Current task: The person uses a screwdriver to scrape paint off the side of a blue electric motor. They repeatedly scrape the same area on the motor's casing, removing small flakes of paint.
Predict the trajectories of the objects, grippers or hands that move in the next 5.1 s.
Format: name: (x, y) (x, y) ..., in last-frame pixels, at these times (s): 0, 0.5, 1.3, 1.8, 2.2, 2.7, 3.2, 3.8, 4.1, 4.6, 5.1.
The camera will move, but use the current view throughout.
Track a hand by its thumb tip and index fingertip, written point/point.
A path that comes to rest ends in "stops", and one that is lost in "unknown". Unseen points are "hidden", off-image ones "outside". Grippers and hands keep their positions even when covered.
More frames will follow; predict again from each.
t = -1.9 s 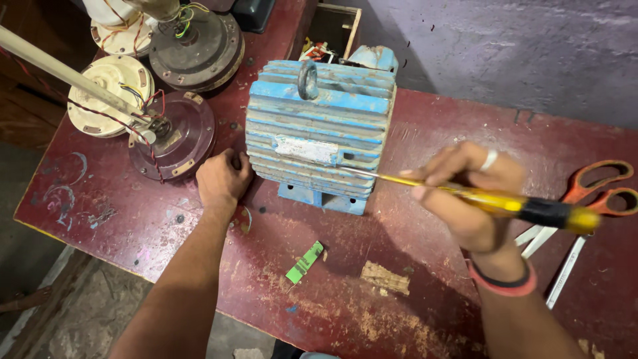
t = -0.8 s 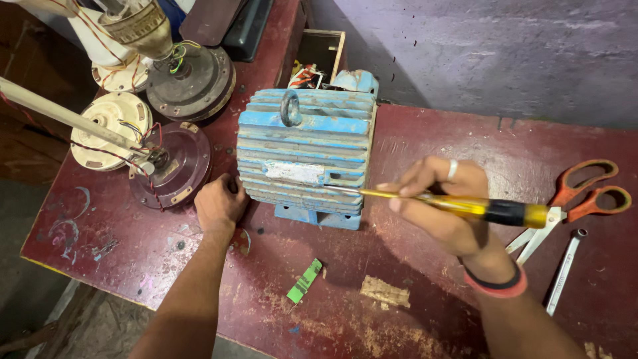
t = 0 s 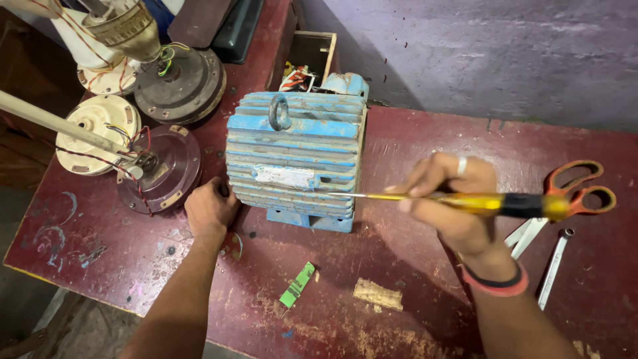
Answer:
yellow and black screwdriver: (451, 200) (441, 202) (447, 198) (454, 199) (458, 199) (438, 197) (409, 227) (349, 235) (389, 207) (408, 187) (375, 194)
left hand: (233, 182)/(223, 189) (231, 182)/(224, 190) (231, 184)/(223, 191) (233, 184)/(223, 189) (232, 184)/(224, 191) (232, 182)/(224, 192) (225, 186)/(219, 186) (222, 195)/(219, 194) (220, 199)/(219, 197) (226, 200)/(224, 199) (228, 200)/(227, 197)
right hand: (405, 204)/(418, 203) (404, 206)/(418, 207) (401, 196)/(415, 198) (403, 200)/(419, 200) (414, 201)/(428, 202) (401, 199)/(415, 196) (383, 220)/(386, 210) (315, 210)/(328, 197) (350, 184)/(356, 188) (380, 171)/(380, 185) (353, 180)/(360, 186)

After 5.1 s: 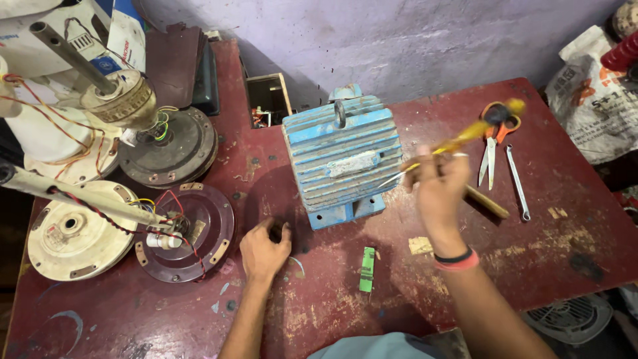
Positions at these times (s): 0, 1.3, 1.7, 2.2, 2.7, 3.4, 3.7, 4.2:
yellow and black screwdriver: (454, 144) (470, 147) (461, 150) (465, 150) (462, 161) (417, 208) (453, 198) (460, 155)
right hand: (433, 141)/(434, 147) (442, 141)/(445, 149) (436, 140)/(438, 152) (440, 142)/(440, 156) (430, 157)/(431, 167) (384, 196)/(391, 193) (408, 187)/(416, 187) (426, 160)/(434, 157)

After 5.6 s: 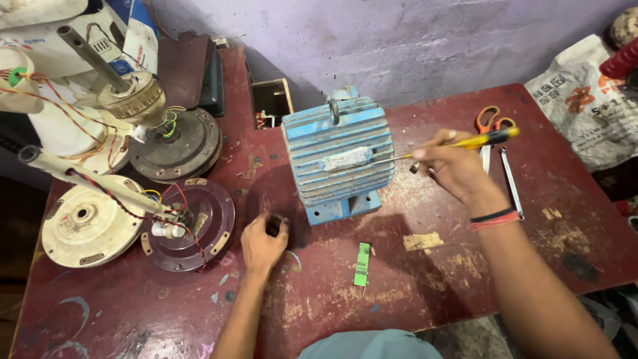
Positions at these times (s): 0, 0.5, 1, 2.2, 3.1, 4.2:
yellow and black screwdriver: (446, 148) (471, 165) (458, 191) (461, 125) (456, 121) (451, 134)
left hand: (285, 222)/(278, 220) (332, 189)/(295, 162) (333, 183)/(304, 160) stops
right hand: (421, 151)/(434, 151) (431, 166)/(435, 160) (421, 178)/(419, 171) (427, 132)/(432, 129) (415, 135)/(420, 134) (408, 144)/(417, 143)

